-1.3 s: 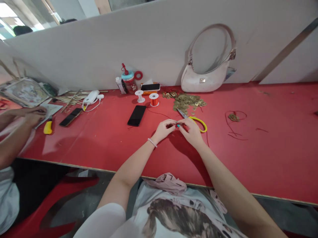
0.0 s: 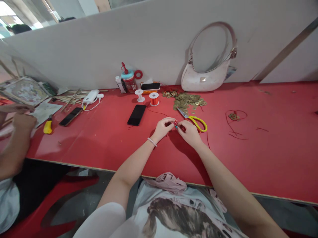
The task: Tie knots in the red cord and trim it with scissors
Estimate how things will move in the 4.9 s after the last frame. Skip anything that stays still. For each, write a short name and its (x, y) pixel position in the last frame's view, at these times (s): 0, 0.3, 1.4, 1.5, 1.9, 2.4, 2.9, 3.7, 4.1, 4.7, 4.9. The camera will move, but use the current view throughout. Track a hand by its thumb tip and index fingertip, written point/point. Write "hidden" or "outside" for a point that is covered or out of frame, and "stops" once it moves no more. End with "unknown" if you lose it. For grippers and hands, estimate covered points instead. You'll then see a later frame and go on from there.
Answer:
right hand: (178, 127)/(178, 128) (179, 128)/(178, 130) (182, 127)/(175, 122) (182, 127)/(175, 122) (182, 127)/(174, 122) (177, 126)/(175, 124) (180, 125)/(179, 123) (180, 125)/(180, 123) (180, 124)/(181, 122) (182, 121)/(182, 122) (182, 122)/(182, 121)

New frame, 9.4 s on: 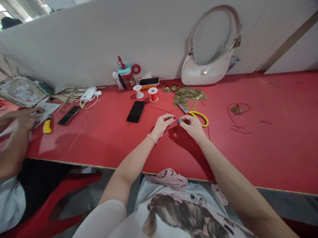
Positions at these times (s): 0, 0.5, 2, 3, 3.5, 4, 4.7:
left hand: (175, 118)/(176, 118) (179, 122)/(180, 119) (176, 121)/(177, 120) (171, 116)/(172, 116) (178, 126)/(180, 125) (176, 125)/(177, 119) (175, 123)/(177, 121)
right hand: (180, 122)/(179, 122) (180, 118)/(179, 118) (182, 120)/(177, 117) (186, 119)/(182, 118) (182, 120)/(178, 122) (180, 122)/(178, 122) (180, 122)/(177, 123)

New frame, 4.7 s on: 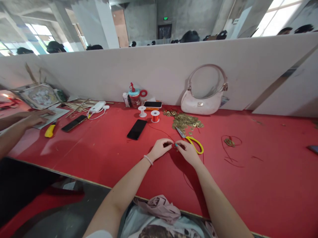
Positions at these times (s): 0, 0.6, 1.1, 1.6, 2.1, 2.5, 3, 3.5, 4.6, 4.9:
red cord: (174, 144) (174, 144) (173, 142) (172, 142) (169, 142) (164, 141) stops
left hand: (172, 146)/(174, 144) (173, 147)/(175, 147) (173, 144)/(174, 143) (170, 141)/(171, 140) (167, 138)/(167, 137) (160, 134)/(160, 134) (162, 135)/(161, 135) (162, 135)/(162, 135) (162, 136)/(162, 135) (164, 137)/(165, 136)
right hand: (177, 145)/(174, 146) (177, 144)/(174, 144) (176, 144)/(174, 144) (175, 145)/(173, 140) (173, 152)/(171, 153) (173, 154)/(173, 156) (170, 150)/(166, 148) (170, 150)/(166, 146) (168, 153)/(163, 150) (168, 153)/(163, 149)

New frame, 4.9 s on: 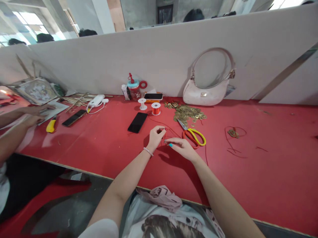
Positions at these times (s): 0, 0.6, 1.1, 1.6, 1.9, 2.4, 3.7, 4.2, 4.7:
red cord: (166, 135) (171, 134) (172, 134) (174, 136) (175, 136) (174, 136) (182, 140) (180, 138) (178, 135)
left hand: (165, 129)/(166, 129) (169, 133)/(170, 132) (171, 135)/(173, 135) (173, 137)/(175, 137) (174, 137)/(175, 138) (174, 138)/(175, 138) (177, 145)/(179, 145) (176, 141)/(177, 141) (173, 136)/(175, 134)
right hand: (170, 145)/(165, 142) (174, 139)/(172, 134) (174, 138)/(173, 132) (176, 137)/(176, 136) (177, 137)/(177, 136) (176, 138)/(174, 135) (193, 129)/(194, 129) (189, 130)/(190, 130) (182, 132)/(184, 131)

